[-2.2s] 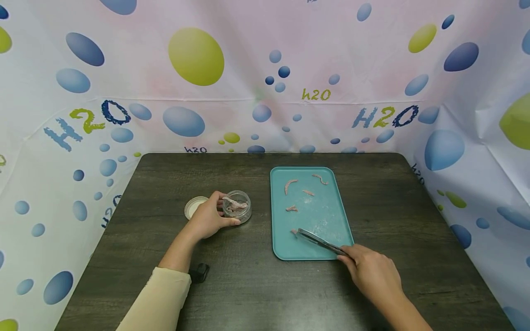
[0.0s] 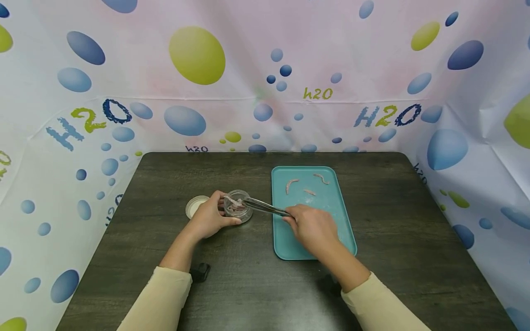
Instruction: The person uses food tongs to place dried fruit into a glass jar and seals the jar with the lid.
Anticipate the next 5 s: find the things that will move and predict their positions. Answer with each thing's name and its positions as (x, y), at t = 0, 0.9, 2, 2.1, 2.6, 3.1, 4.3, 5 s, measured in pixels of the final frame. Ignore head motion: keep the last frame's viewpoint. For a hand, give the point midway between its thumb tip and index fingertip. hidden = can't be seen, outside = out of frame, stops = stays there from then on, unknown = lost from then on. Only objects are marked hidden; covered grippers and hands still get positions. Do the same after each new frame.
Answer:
metal food tongs: (269, 208) (286, 194) (328, 192) (331, 192) (334, 200) (334, 201) (336, 201) (328, 197)
short pale dried fruit strip: (310, 192) (310, 192) (310, 192) (310, 192) (310, 192) (308, 192) (309, 191) (298, 186)
right hand: (283, 217) (296, 205) (340, 203) (342, 204) (345, 211) (345, 212) (348, 210) (340, 207)

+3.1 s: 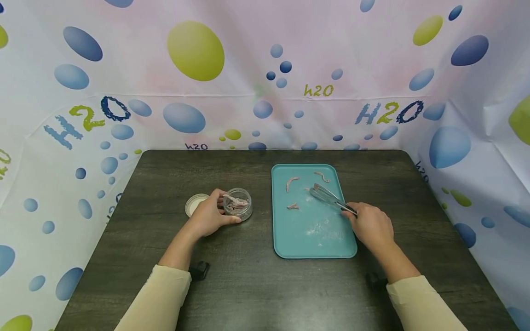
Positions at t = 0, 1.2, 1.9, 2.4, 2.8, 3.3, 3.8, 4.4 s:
metal food tongs: (335, 200) (336, 199) (328, 195) (308, 195) (288, 197) (270, 203) (268, 203) (287, 193)
short pale dried fruit strip: (308, 190) (309, 189) (299, 184) (278, 187) (256, 191) (239, 200) hidden hidden
right hand: (345, 210) (349, 209) (341, 206) (322, 206) (300, 207) (284, 212) (281, 212) (298, 204)

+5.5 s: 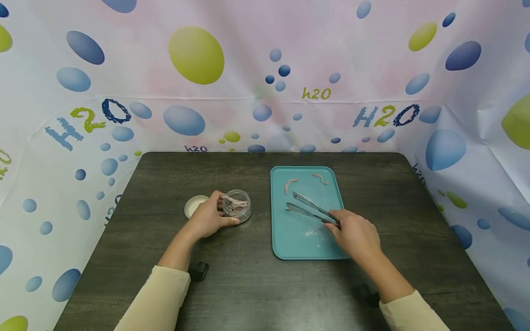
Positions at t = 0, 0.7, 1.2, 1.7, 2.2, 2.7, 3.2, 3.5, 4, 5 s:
metal food tongs: (315, 211) (319, 217) (319, 217) (319, 217) (319, 213) (308, 206) (292, 201) (277, 203) (270, 204) (288, 192)
stubby pink dried fruit strip: (290, 209) (290, 209) (289, 208) (290, 208) (289, 203) (276, 197) (259, 193) (246, 197) (240, 202) hidden
right hand: (327, 221) (330, 226) (330, 227) (331, 226) (331, 223) (320, 215) (303, 210) (291, 212) (285, 213) (299, 202)

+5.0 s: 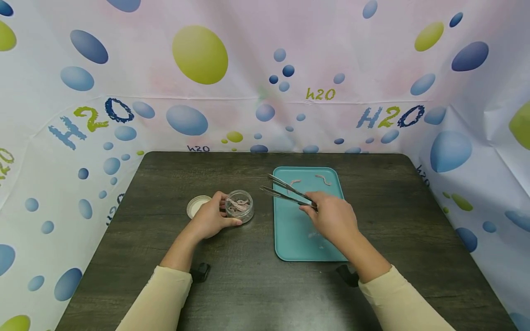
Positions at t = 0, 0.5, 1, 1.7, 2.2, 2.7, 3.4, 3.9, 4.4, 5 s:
metal food tongs: (291, 193) (310, 191) (323, 191) (343, 191) (346, 192) (345, 193) (347, 194) (347, 191) (339, 189) (317, 191)
thin wavy dried fruit strip: (323, 178) (323, 178) (323, 178) (323, 178) (323, 178) (322, 177) (322, 178) (320, 175) (313, 173) (288, 176)
right hand: (302, 203) (321, 202) (335, 200) (352, 201) (355, 203) (355, 204) (359, 205) (357, 202) (350, 200) (330, 203)

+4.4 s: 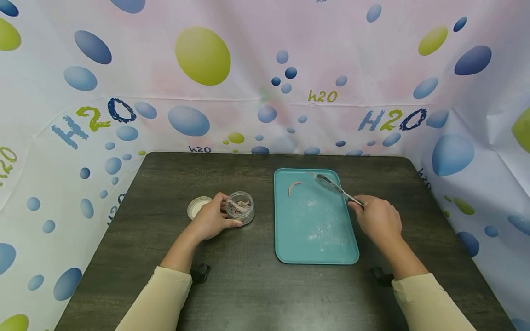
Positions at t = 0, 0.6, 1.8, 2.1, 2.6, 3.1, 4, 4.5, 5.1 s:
metal food tongs: (340, 191) (318, 194) (274, 206) (272, 205) (273, 202) (285, 196) (314, 184) (319, 186) (318, 189)
thin wavy dried fruit strip: (315, 176) (289, 178) (245, 196) (245, 198) hidden hidden hidden hidden hidden
right hand: (351, 203) (331, 205) (287, 216) (284, 216) (284, 212) (296, 206) (325, 193) (330, 195) (329, 197)

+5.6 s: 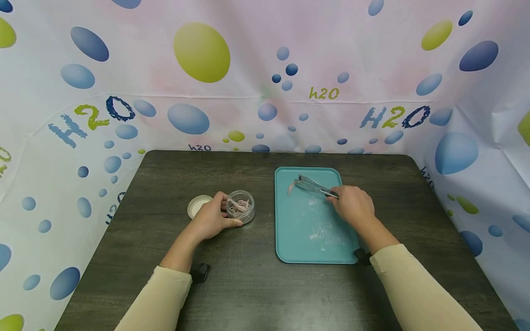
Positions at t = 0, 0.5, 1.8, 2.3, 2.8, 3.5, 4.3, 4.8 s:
metal food tongs: (319, 188) (319, 190) (323, 184) (311, 181) (292, 189) (268, 203) (274, 196) (291, 191)
long curved dried fruit strip: (292, 186) (290, 185) (291, 178) (276, 175) (256, 186) (239, 202) stops
right hand: (329, 197) (330, 201) (335, 194) (324, 191) (305, 199) (283, 211) (286, 206) (301, 202)

